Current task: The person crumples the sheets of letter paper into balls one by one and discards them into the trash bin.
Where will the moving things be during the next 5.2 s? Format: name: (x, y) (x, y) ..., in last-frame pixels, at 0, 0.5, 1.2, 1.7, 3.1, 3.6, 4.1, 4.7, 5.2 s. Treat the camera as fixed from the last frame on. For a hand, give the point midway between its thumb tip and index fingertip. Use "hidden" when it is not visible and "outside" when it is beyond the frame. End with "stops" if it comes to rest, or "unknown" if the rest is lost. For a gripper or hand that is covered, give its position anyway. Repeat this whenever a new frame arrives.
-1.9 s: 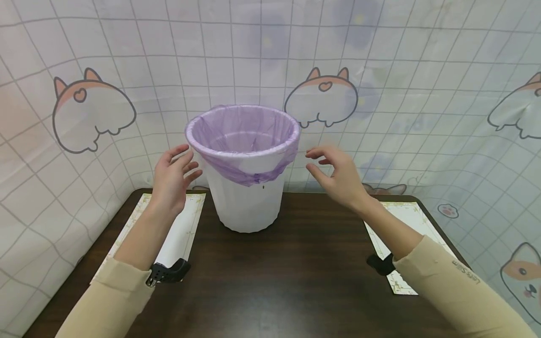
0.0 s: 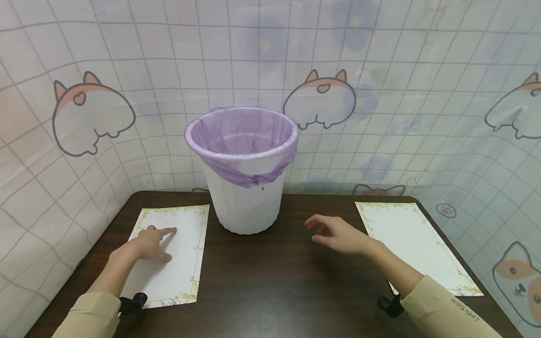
white letter paper with floral border: (166, 253) (180, 266) (215, 279) (232, 289) (258, 286) (262, 283) (269, 276) stops
left hand: (177, 241) (190, 248) (205, 261) (212, 271) (236, 272) (238, 270) (225, 249) (219, 252) (218, 253)
right hand: (306, 229) (303, 233) (298, 241) (295, 252) (301, 243) (301, 256) (311, 252) (314, 242) (320, 237)

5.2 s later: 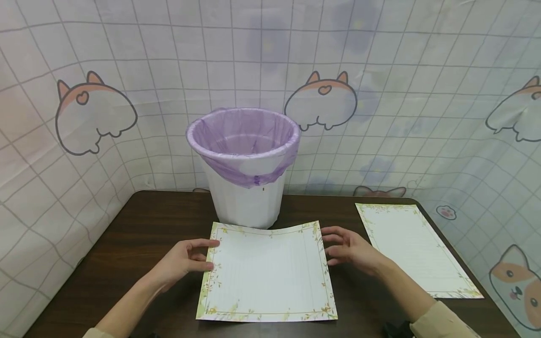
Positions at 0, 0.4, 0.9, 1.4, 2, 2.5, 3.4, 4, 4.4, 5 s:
white letter paper with floral border: (267, 273) (267, 274) (268, 279) (264, 280) (264, 279) (264, 277) (272, 275) (273, 278) (273, 271) (273, 259)
left hand: (218, 253) (222, 253) (230, 253) (235, 245) (242, 246) (248, 243) (259, 249) (264, 254) (263, 250) (263, 241)
right hand: (321, 238) (316, 248) (305, 251) (291, 259) (285, 258) (281, 258) (280, 262) (283, 258) stops

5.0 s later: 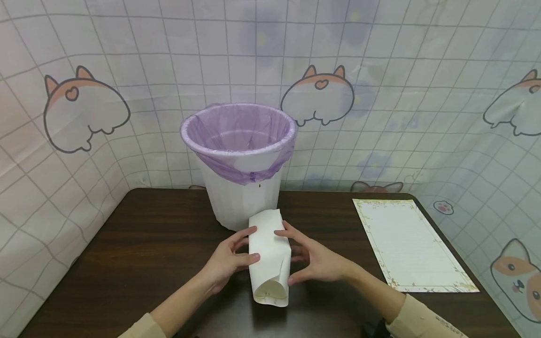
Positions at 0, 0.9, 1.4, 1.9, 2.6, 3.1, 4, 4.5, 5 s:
white letter paper with floral border: (270, 256) (276, 249) (278, 236) (280, 235) (279, 237) (276, 237) (274, 232) (282, 235) (281, 237)
left hand: (259, 238) (266, 236) (263, 230) (263, 231) (267, 234) (266, 231) (265, 225) (271, 227) (272, 227)
right hand: (280, 252) (281, 242) (284, 240) (284, 237) (282, 235) (280, 236) (281, 229) (281, 236) (280, 236)

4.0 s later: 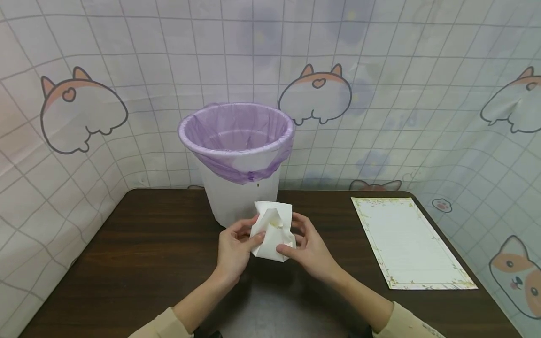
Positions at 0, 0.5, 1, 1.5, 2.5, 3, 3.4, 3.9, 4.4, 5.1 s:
white letter paper with floral border: (273, 231) (281, 234) (279, 236) (278, 242) (279, 236) (274, 224) (276, 230) (277, 236) (276, 231) (270, 226)
left hand: (264, 224) (270, 226) (271, 226) (274, 234) (277, 238) (268, 226) (269, 228) (273, 233) (269, 227) (264, 225)

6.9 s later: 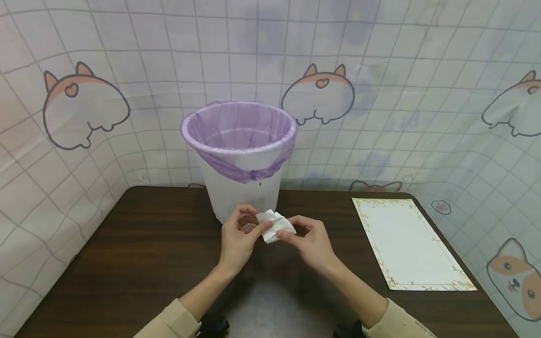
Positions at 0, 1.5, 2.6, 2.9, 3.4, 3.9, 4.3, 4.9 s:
white letter paper with floral border: (276, 225) (276, 224) (271, 231) (271, 232) (275, 236) (276, 239) (275, 241) (279, 231)
left hand: (265, 217) (276, 226) (272, 228) (273, 228) (275, 228) (270, 235) (271, 236) (270, 227)

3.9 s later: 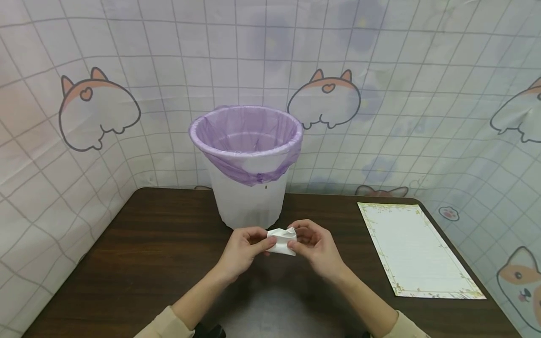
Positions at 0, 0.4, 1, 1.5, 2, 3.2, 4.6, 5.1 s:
white letter paper with floral border: (281, 241) (280, 243) (284, 233) (286, 229) (285, 228) (283, 239) (287, 234) (300, 222)
left hand: (276, 238) (276, 238) (275, 229) (279, 226) (280, 225) (283, 239) (275, 228) (243, 201)
right hand: (287, 234) (286, 235) (288, 228) (288, 225) (290, 229) (286, 235) (287, 227) (300, 215)

